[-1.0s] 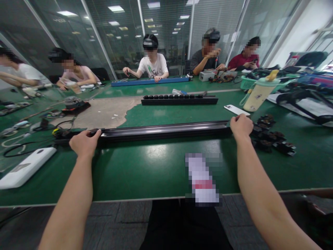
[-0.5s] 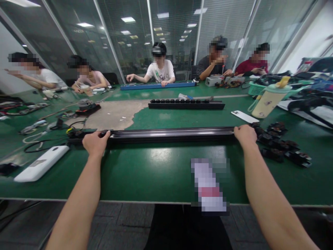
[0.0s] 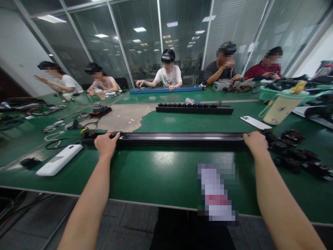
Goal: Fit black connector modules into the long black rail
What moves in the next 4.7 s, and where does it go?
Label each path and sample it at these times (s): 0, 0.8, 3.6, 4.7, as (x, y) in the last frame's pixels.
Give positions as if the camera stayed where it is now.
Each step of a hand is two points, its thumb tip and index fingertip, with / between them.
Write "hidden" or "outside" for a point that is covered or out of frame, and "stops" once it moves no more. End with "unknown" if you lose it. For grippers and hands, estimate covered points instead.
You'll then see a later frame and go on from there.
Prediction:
long black rail: (173, 140) (172, 140) (165, 139) (165, 139)
black connector module: (113, 135) (113, 134) (122, 134) (121, 134)
left hand: (119, 133)/(112, 134) (119, 133)/(112, 135) (127, 134)/(120, 135) (127, 134)/(120, 135)

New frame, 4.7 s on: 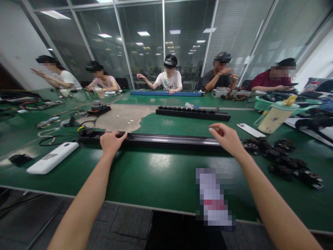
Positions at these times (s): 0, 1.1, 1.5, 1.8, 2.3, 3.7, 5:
black connector module: (121, 134) (121, 135) (124, 135) (129, 135) (130, 135) (130, 135) (132, 135)
left hand: (126, 134)/(119, 135) (128, 134)/(120, 137) (130, 134)/(123, 138) (135, 135)/(127, 138) (136, 134)/(128, 138) (136, 134)/(129, 137) (139, 134)/(131, 138)
right hand: (210, 132)/(210, 130) (208, 140)/(207, 139) stops

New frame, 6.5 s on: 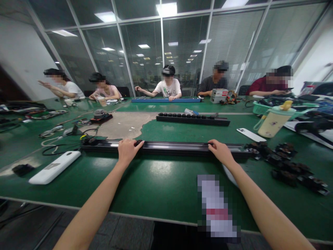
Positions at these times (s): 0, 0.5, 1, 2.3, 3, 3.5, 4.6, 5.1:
black connector module: (138, 143) (139, 143) (138, 143) (141, 143) (142, 143) (144, 143) stops
left hand: (144, 142)/(136, 145) (143, 145)/(138, 143) (141, 145)/(140, 142) (141, 144)/(141, 141) (143, 145)/(142, 141) stops

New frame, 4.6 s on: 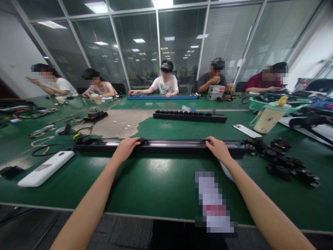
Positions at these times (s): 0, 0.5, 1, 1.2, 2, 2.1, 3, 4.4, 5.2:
black connector module: (140, 141) (141, 141) (142, 141) (143, 141) (145, 141) (145, 141) (147, 142) stops
left hand: (139, 142)/(140, 139) (139, 142)/(141, 140) (141, 143)/(142, 140) (141, 143)/(143, 140) (143, 143)/(144, 140) (143, 144)/(145, 139) (144, 144)/(146, 139) (147, 147)/(148, 143) (147, 147)/(149, 144)

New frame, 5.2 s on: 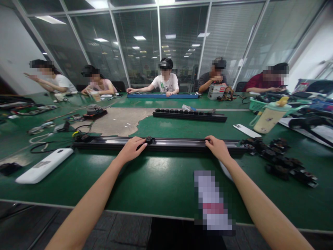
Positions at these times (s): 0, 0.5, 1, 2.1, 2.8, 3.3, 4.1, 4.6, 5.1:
black connector module: (149, 140) (150, 141) (151, 141) (153, 141) (154, 141) stops
left hand: (146, 146)/(149, 142) (148, 148)/(150, 142) (150, 151)/(151, 142) (152, 153)/(152, 142) stops

